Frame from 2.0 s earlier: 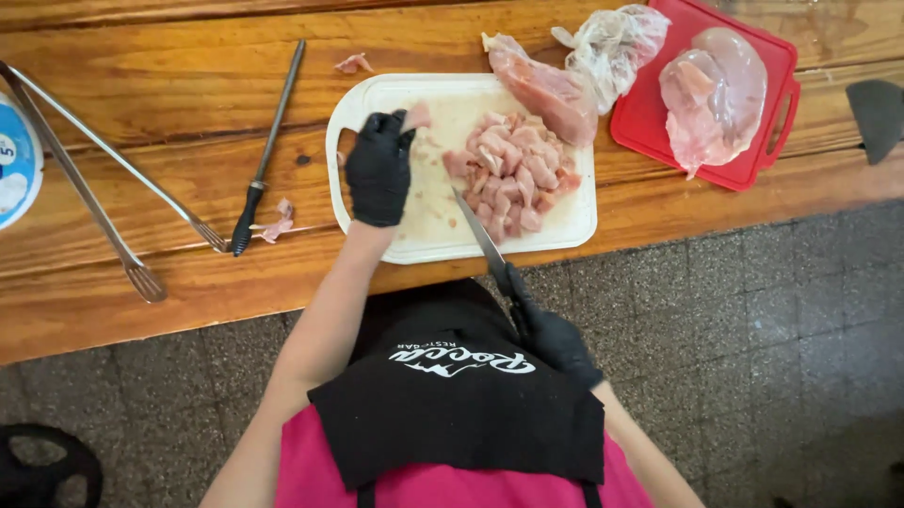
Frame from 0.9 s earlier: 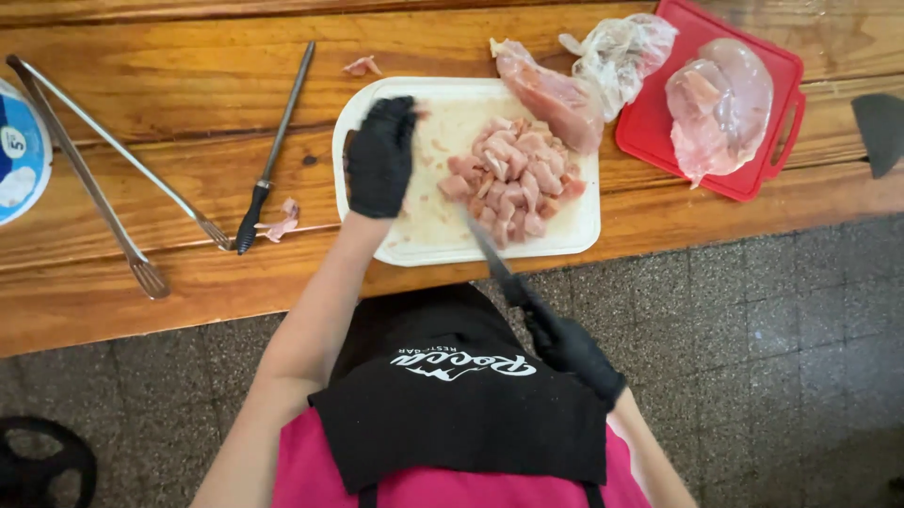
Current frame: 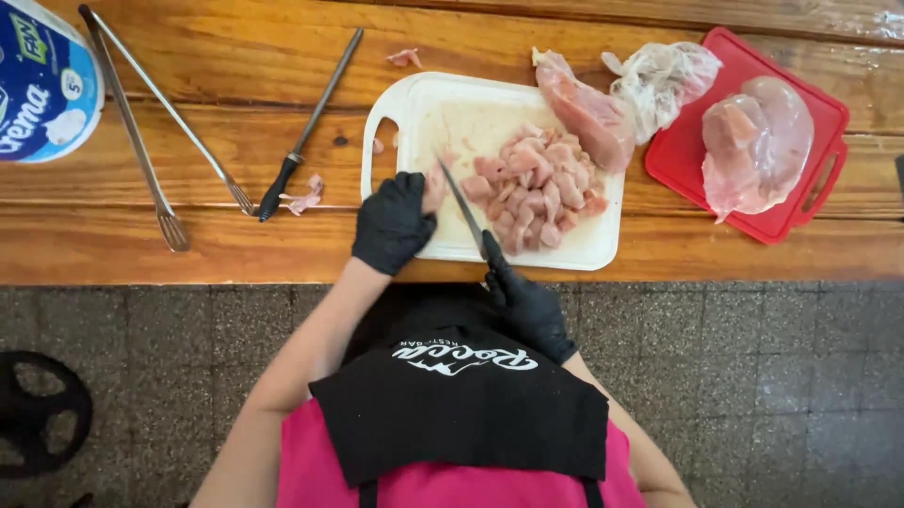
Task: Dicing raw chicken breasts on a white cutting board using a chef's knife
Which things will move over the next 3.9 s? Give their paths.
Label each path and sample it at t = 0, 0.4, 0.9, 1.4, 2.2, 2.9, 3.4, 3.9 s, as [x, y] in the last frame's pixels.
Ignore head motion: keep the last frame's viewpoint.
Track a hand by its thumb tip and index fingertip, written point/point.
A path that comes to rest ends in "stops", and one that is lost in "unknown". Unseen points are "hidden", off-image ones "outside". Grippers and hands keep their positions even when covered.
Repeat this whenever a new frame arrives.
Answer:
chef's knife with black handle: [477, 234] [433, 171] [530, 197] [459, 212] [623, 237] [763, 244] [671, 199] [514, 210]
small raw chicken strip: [431, 186] [428, 176] [453, 193] [446, 193] hidden hidden hidden hidden
long raw chicken breast piece: [585, 111] [585, 111] [585, 111] [585, 111] [585, 111] [587, 116] [569, 56] [438, 167]
left hand: [433, 218]/[422, 180] [437, 191]/[425, 172] [449, 221]/[448, 182] [442, 210]/[440, 200] [483, 189]/[478, 158] [580, 140]/[637, 118] [554, 92]/[548, 30] [434, 171]/[411, 139]
right hand: [484, 289]/[491, 247] [461, 247]/[456, 200] [523, 237]/[538, 205] [470, 292]/[472, 244] [615, 283]/[624, 254] [743, 288]/[771, 261] [674, 255]/[683, 215] [514, 261]/[523, 225]

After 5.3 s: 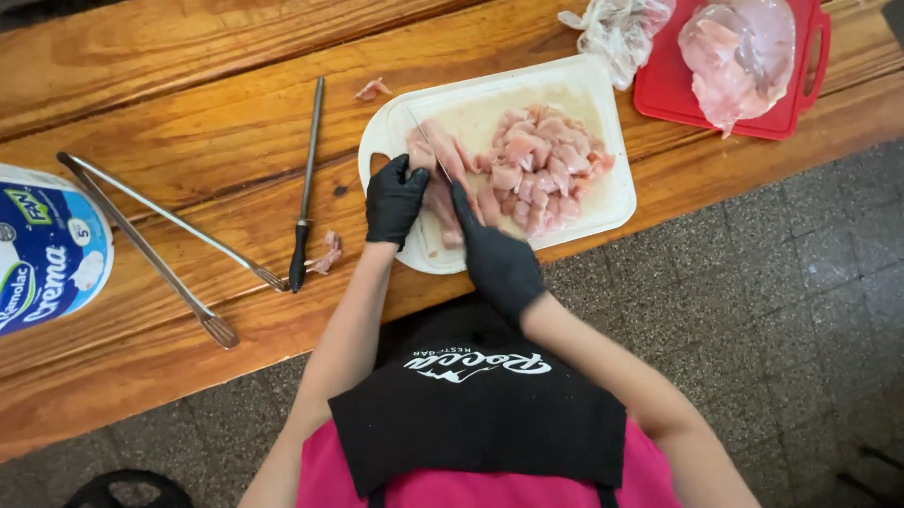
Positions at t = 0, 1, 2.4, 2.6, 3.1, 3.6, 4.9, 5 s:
chef's knife with black handle: [446, 178] [459, 192] [444, 173] [480, 211] [680, 208] [646, 190] [481, 207] [474, 201]
long raw chicken breast piece: [439, 181] [434, 171] [414, 190] [368, 215] [562, 53] [559, 89] stops
thick raw chicken strip: hidden hidden [463, 170] [463, 170] [463, 170] [474, 186] [458, 177] [455, 175]
left hand: [425, 169]/[413, 160] [410, 165]/[401, 152] [413, 193]/[410, 177] [376, 200]/[369, 166] [580, 48]/outside [459, 182]/[462, 165] [450, 174]/[439, 164] [450, 177]/[439, 167]
right hand: [465, 234]/[455, 181] [479, 251]/[467, 203] [464, 214]/[448, 169] [505, 260]/[492, 220] [638, 274]/[645, 230] [651, 239]/[664, 202] [495, 284]/[497, 221] [499, 263]/[484, 214]

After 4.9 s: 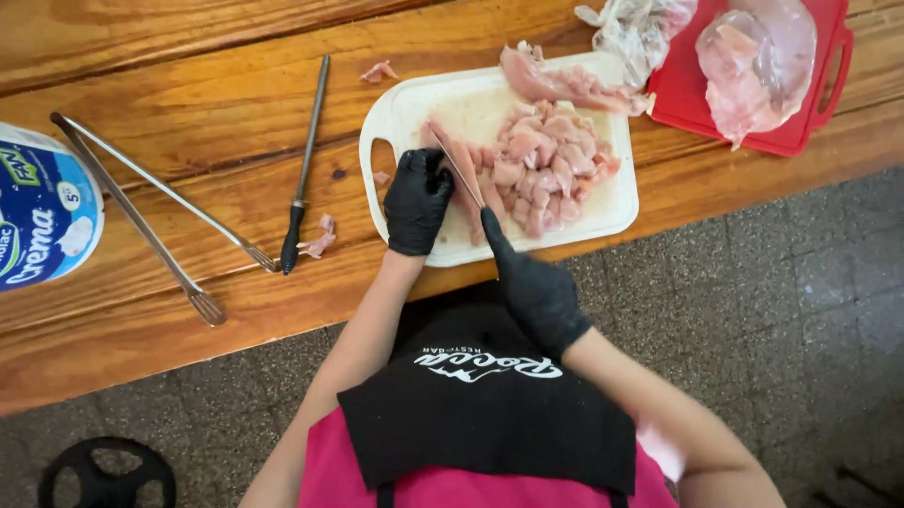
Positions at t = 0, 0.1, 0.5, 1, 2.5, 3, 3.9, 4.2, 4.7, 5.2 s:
chef's knife with black handle: [477, 202] [471, 195] [484, 216] [478, 208] [447, 186] [507, 203] [548, 227] [503, 226] [467, 198] [485, 224]
thick raw chicken strip: [456, 169] [454, 167] [459, 170] [452, 147] [451, 167] [451, 167] [447, 160] [455, 176] [451, 167] [439, 174]
thin raw chicken strip: hidden hidden hidden hidden [378, 211] [378, 183] [442, 181] [450, 189] [443, 187] [437, 185]
left hand: [449, 166]/[439, 154] [449, 168]/[438, 157] [449, 162]/[435, 149] [440, 155]/[428, 137] [428, 256]/[401, 162] [404, 173]/[352, 149] [435, 205]/[409, 144] [453, 203]/[433, 162] [443, 183]/[431, 159] [428, 202]/[410, 169]
right hand: [485, 280]/[492, 217] [491, 260]/[480, 209] [506, 276]/[495, 228] [498, 266]/[488, 218] [489, 223]/[458, 193] [528, 253]/[519, 221] [558, 284]/[560, 242] [520, 287]/[517, 241] [490, 257]/[479, 211] [501, 286]/[501, 244]

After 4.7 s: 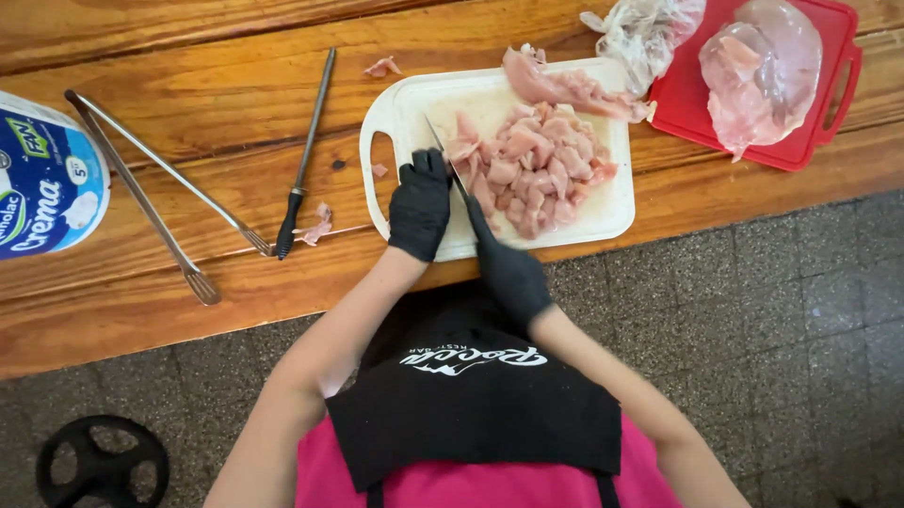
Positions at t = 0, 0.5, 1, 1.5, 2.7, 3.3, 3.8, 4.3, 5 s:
chef's knife with black handle: [462, 190] [477, 217] [433, 174] [503, 221] [472, 239] [480, 237] [459, 192] [541, 258] [702, 177]
thick raw chicken strip: [448, 159] [435, 165] [426, 167] [429, 179] [423, 206] [440, 200] hidden hidden hidden
left hand: [441, 177]/[431, 152] [425, 194]/[409, 160] [422, 179]/[413, 153] [441, 194]/[422, 169] [439, 232]/[411, 196] [446, 213]/[433, 186] [445, 181]/[425, 156] [439, 187]/[435, 166] [564, 108]/[569, 91]
right hand: [482, 250]/[474, 204] [490, 279]/[494, 238] [453, 234]/[444, 192] [518, 273]/[521, 242] [493, 294]/[491, 244] [493, 295]/[496, 267] [474, 244]/[469, 201] [587, 324]/[571, 280] [709, 220]/[704, 188]

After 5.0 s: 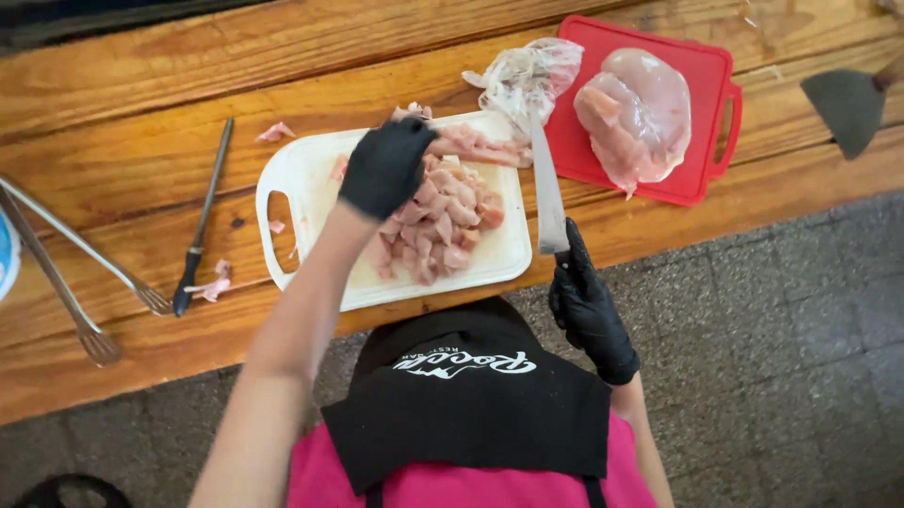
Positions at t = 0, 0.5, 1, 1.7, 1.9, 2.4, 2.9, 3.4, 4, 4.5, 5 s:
chef's knife with black handle: [552, 223] [555, 208] [407, 241] [332, 265] [360, 301] [374, 294] [385, 282] [349, 264] [363, 290] [349, 282] [378, 245]
long raw chicken breast piece: [459, 143] [445, 134] [311, 242] [316, 258] [314, 241] [310, 235] [317, 270] [279, 262] [331, 251] [321, 239] [332, 252]
left hand: [429, 163]/[431, 148] [427, 138]/[426, 128] [302, 265]/[284, 235] [315, 266]/[305, 249] [310, 249]/[301, 227] [308, 249]/[301, 224] [315, 282]/[306, 259] [268, 278]/[282, 256] [330, 261]/[311, 236] [322, 247]/[302, 224] [338, 267]/[310, 236]
right hand: [559, 265]/[561, 233] [562, 257]/[573, 208] [426, 283]/[426, 251] [344, 326]/[356, 298] [367, 369]/[386, 339] [383, 338]/[394, 313] [419, 361]/[415, 321] [376, 311]/[361, 272] [383, 360]/[385, 308] [371, 328]/[366, 286] [379, 293]/[391, 273]

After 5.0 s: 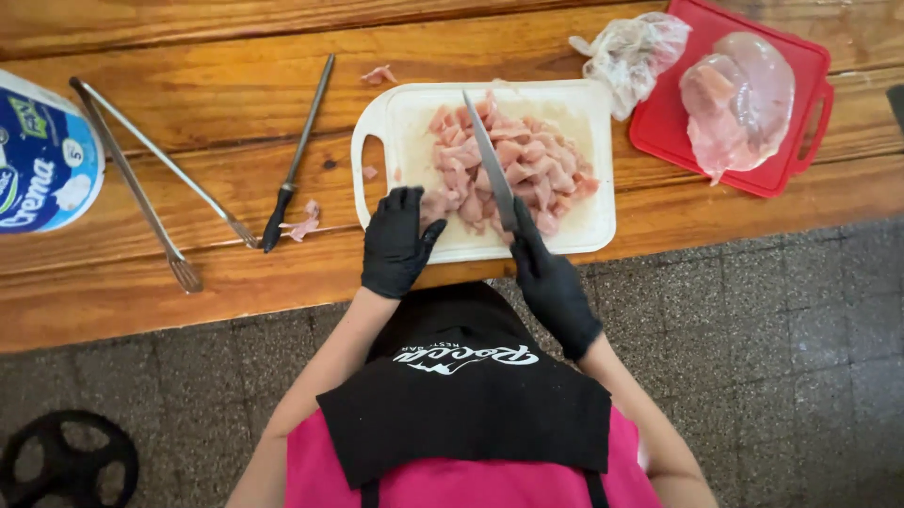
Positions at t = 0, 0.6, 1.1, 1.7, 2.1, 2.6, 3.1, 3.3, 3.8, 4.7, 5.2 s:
chef's knife with black handle: [503, 199] [430, 187] [476, 245] [436, 256] [480, 216] [426, 195] [451, 229] [461, 206] [460, 250] [594, 207] [633, 182]
long raw chicken breast piece: [431, 206] [426, 200] [429, 212] [416, 221] [419, 200] [423, 197] [382, 170] [427, 209] [415, 213] hidden hidden
left hand: [443, 220]/[420, 185] [430, 209]/[420, 189] [438, 214]/[432, 207] [417, 224]/[421, 210] [421, 216]/[407, 189] [429, 205]/[418, 195] [383, 171]/[377, 158] [424, 210]/[418, 186] [421, 217]/[410, 202] [444, 209]/[433, 168] [503, 131]/[505, 99]
right hand: [503, 246]/[507, 229] [452, 238]/[448, 201] [488, 299]/[489, 268] [461, 314]/[453, 267] [491, 269]/[495, 238] [439, 255]/[450, 236] [467, 267]/[473, 247] [473, 243]/[478, 204] [477, 308]/[479, 269] [595, 256]/[601, 230] [618, 219]/[635, 202]

